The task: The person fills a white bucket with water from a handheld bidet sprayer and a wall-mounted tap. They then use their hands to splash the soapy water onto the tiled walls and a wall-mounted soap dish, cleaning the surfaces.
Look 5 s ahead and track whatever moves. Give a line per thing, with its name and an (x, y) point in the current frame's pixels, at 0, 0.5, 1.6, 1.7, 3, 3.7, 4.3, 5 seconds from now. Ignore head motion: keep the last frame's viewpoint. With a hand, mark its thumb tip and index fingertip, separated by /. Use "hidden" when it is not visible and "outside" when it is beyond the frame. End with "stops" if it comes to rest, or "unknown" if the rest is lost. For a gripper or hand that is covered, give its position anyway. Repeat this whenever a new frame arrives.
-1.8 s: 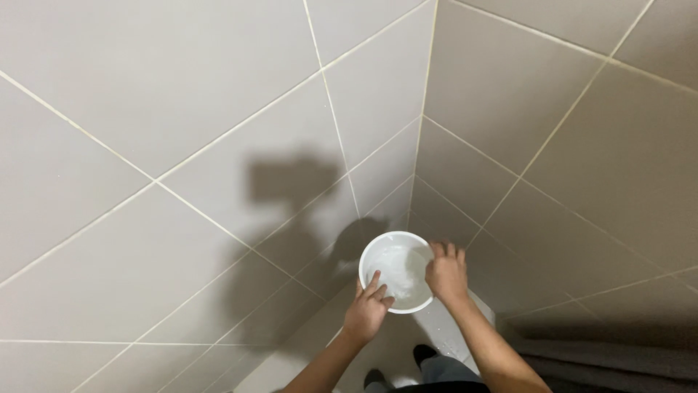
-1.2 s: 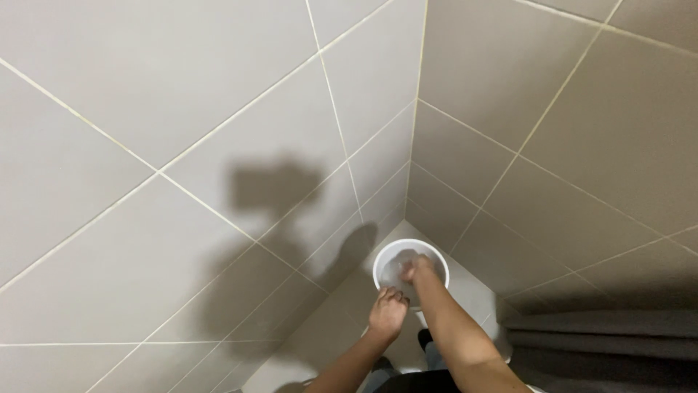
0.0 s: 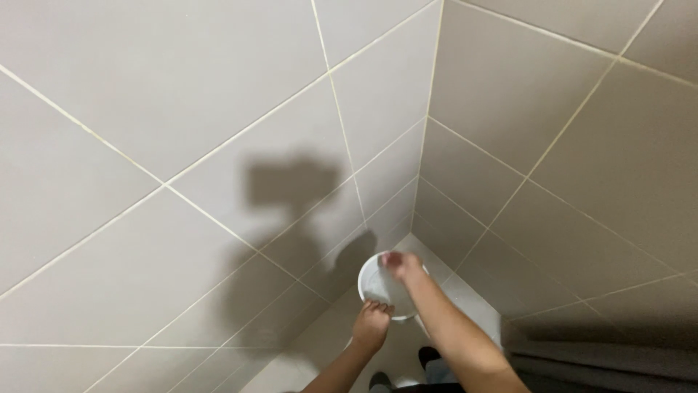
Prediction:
small white plastic bucket: (392, 286) (353, 280) (360, 288) (358, 289) (396, 277) (431, 270) (417, 265) (423, 282)
left hand: (390, 315)/(390, 307) (350, 314)/(352, 302) (355, 321)/(357, 313) (354, 322)/(355, 313) (384, 304)/(386, 298) (421, 298)/(420, 300) (408, 296)/(410, 297) (406, 307)/(406, 307)
right hand: (398, 246)/(394, 246) (341, 181)/(329, 181) (355, 153)/(342, 139) (348, 113)/(360, 75) (486, 115)/(486, 93) (432, 271)/(433, 278) (458, 182)/(448, 177) (467, 187)/(457, 178)

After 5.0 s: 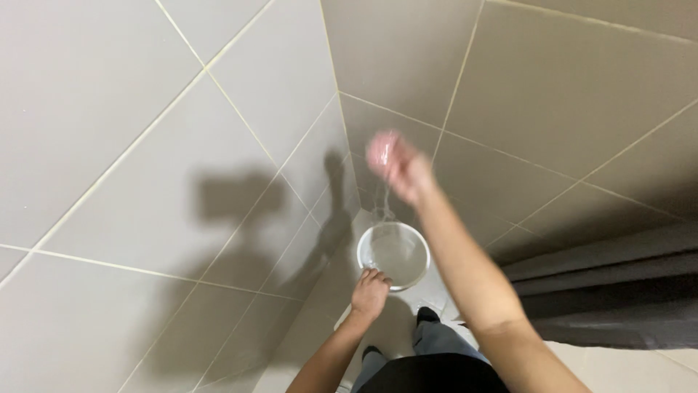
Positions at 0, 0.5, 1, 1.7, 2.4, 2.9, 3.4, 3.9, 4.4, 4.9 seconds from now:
small white plastic bucket: (394, 257) (401, 254) (412, 254) (408, 248) (417, 260) (419, 257) (418, 264) (420, 259) (424, 259) (421, 275)
left hand: (385, 286)/(386, 286) (389, 288)/(389, 284) (397, 283)/(397, 279) (389, 281)/(399, 272) (403, 286)/(400, 287) (402, 287)/(403, 282) (403, 292)/(400, 291) (403, 289)/(404, 284) (405, 287)/(404, 284) (404, 301)/(400, 303)
right hand: (399, 153)/(388, 148) (418, 207)/(411, 206) (411, 260)/(408, 267) (443, 205)/(435, 199) (440, 174)/(429, 169) (431, 230)/(427, 229) (426, 206)/(421, 204) (467, 186)/(457, 187) (422, 258)/(424, 261) (497, 193)/(488, 183)

